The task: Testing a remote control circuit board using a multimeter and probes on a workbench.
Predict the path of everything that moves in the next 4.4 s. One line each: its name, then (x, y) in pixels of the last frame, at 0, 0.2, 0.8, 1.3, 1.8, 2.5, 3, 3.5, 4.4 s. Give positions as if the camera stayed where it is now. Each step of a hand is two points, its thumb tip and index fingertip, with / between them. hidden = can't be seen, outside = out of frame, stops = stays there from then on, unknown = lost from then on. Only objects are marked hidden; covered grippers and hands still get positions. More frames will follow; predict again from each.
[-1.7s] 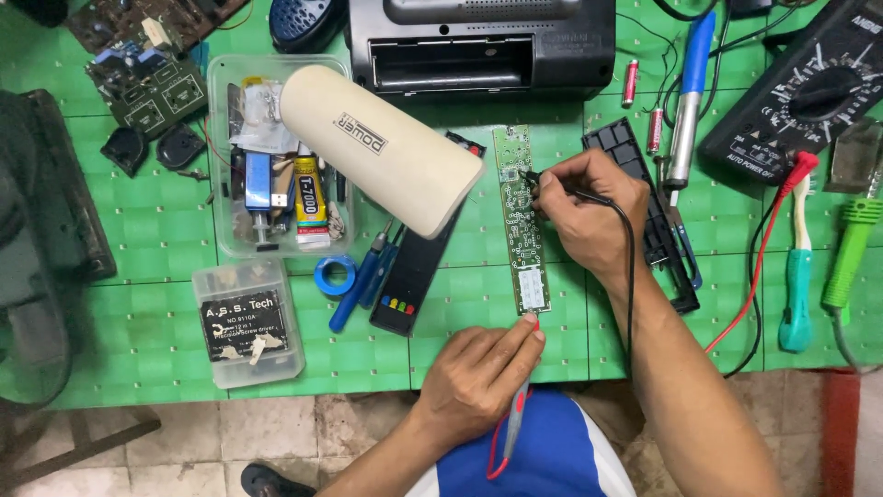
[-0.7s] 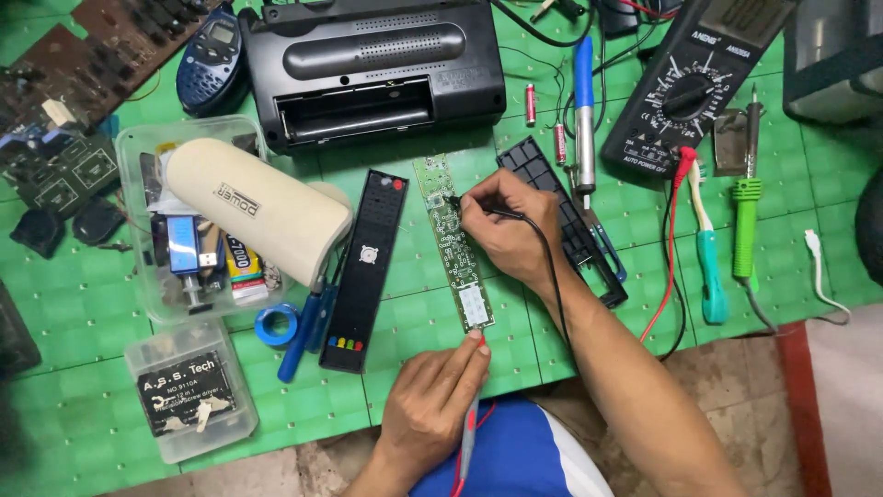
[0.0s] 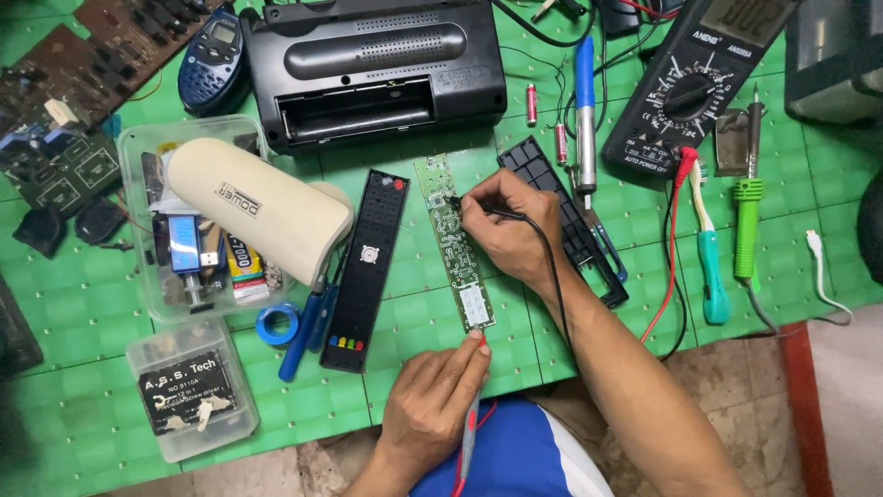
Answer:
black multimeter probe: (491, 208) (491, 209) (492, 209) (641, 176) (693, 106) (698, 101) (696, 97) (747, 105) (494, 198)
right hand: (467, 202)/(469, 206) (466, 201)/(469, 207) (467, 203)/(469, 207) (645, 128)/(623, 145) (681, 96)/(702, 114) (681, 99)/(689, 113) (682, 101)/(691, 116) (742, 82)/(735, 137) (474, 195)/(477, 183)

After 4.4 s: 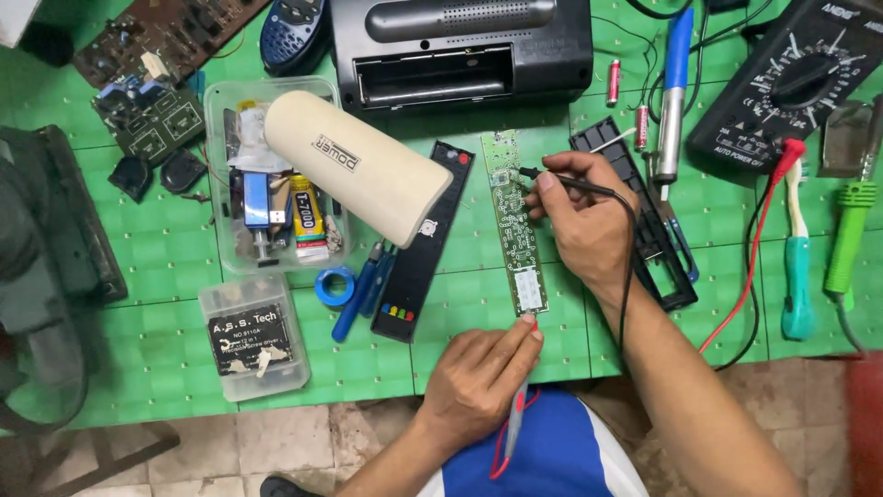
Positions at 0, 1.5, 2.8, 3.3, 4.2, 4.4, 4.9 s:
right hand: (545, 176)/(549, 163) (538, 172)/(536, 178) stops

